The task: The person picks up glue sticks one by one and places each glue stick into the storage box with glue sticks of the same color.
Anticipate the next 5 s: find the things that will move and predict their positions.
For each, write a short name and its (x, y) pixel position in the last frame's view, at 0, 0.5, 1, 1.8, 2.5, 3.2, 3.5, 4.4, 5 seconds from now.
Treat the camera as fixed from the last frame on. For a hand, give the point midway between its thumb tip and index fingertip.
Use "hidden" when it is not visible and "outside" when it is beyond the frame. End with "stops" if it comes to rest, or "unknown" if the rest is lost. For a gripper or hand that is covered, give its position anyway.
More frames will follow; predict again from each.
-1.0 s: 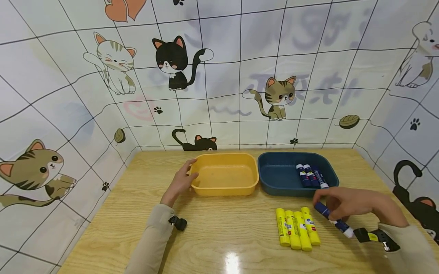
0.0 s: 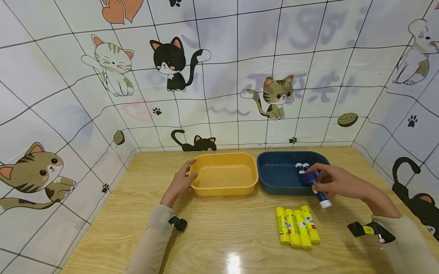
dark blue glue stick: (318, 190) (308, 169) (294, 166) (295, 174) stops
right hand: (312, 181) (302, 160) (291, 157) (292, 164) (293, 165) (293, 166) (294, 166) (295, 168) (299, 193)

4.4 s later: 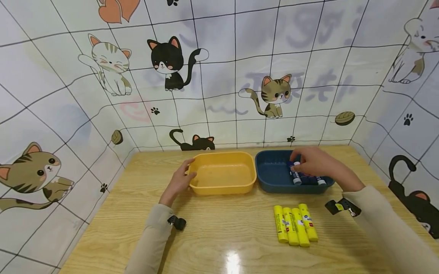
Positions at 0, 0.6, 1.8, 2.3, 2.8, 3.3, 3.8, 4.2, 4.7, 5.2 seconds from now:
yellow glue stick: (308, 222) (308, 222) (308, 223) (310, 223) (311, 223) (314, 224) (313, 221) (314, 214) (303, 198) (287, 183)
right hand: (293, 166) (297, 191) (305, 214) (307, 214) (310, 214) (313, 215) (311, 213) (307, 205) (299, 190) (285, 175)

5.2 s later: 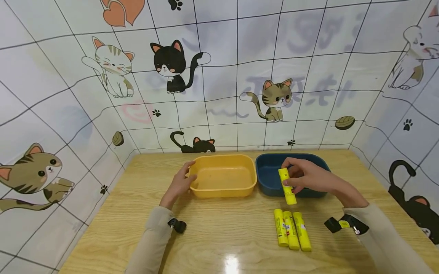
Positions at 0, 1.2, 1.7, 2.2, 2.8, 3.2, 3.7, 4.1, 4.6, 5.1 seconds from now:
yellow glue stick: (287, 186) (262, 166) (253, 165) (245, 166) (242, 170) (243, 177) (244, 182) (245, 183) (246, 182) (247, 177)
right hand: (286, 179) (262, 159) (252, 158) (245, 160) (240, 162) (241, 166) (241, 171) (242, 173) (240, 169) (243, 165)

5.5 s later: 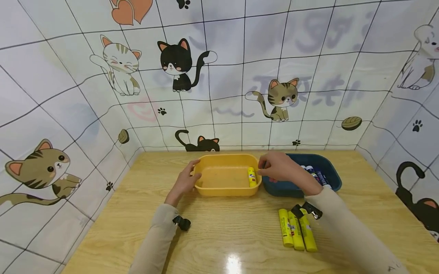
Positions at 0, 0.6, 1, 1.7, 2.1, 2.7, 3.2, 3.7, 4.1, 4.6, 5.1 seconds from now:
yellow glue stick: (308, 232) (308, 232) (308, 232) (308, 230) (309, 228) (306, 222) (306, 219) (306, 218) (305, 214) (300, 204) (288, 191)
right hand: (261, 172) (293, 204) (299, 220) (304, 222) (305, 222) (302, 216) (301, 214) (302, 212) (301, 207) (298, 198) (289, 184)

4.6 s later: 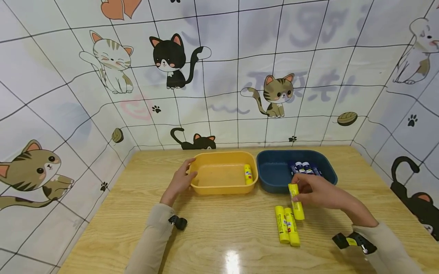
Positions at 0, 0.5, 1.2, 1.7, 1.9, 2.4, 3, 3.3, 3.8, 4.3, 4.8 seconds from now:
yellow glue stick: (296, 202) (284, 188) (265, 170) (247, 166) (242, 163) (239, 169) (239, 176) (242, 177) (241, 177) (242, 173) (242, 173)
right hand: (294, 195) (285, 181) (266, 163) (248, 157) (243, 156) (237, 161) (237, 167) (239, 168) (240, 166) (246, 159) (262, 170)

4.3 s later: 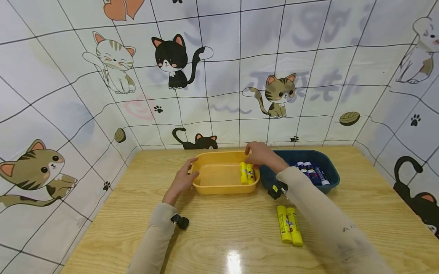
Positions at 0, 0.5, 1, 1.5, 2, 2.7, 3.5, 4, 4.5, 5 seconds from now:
right hand: (247, 159) (264, 170) (287, 194) (293, 208) (293, 215) (293, 216) (296, 218) (298, 220) (299, 217) (298, 214)

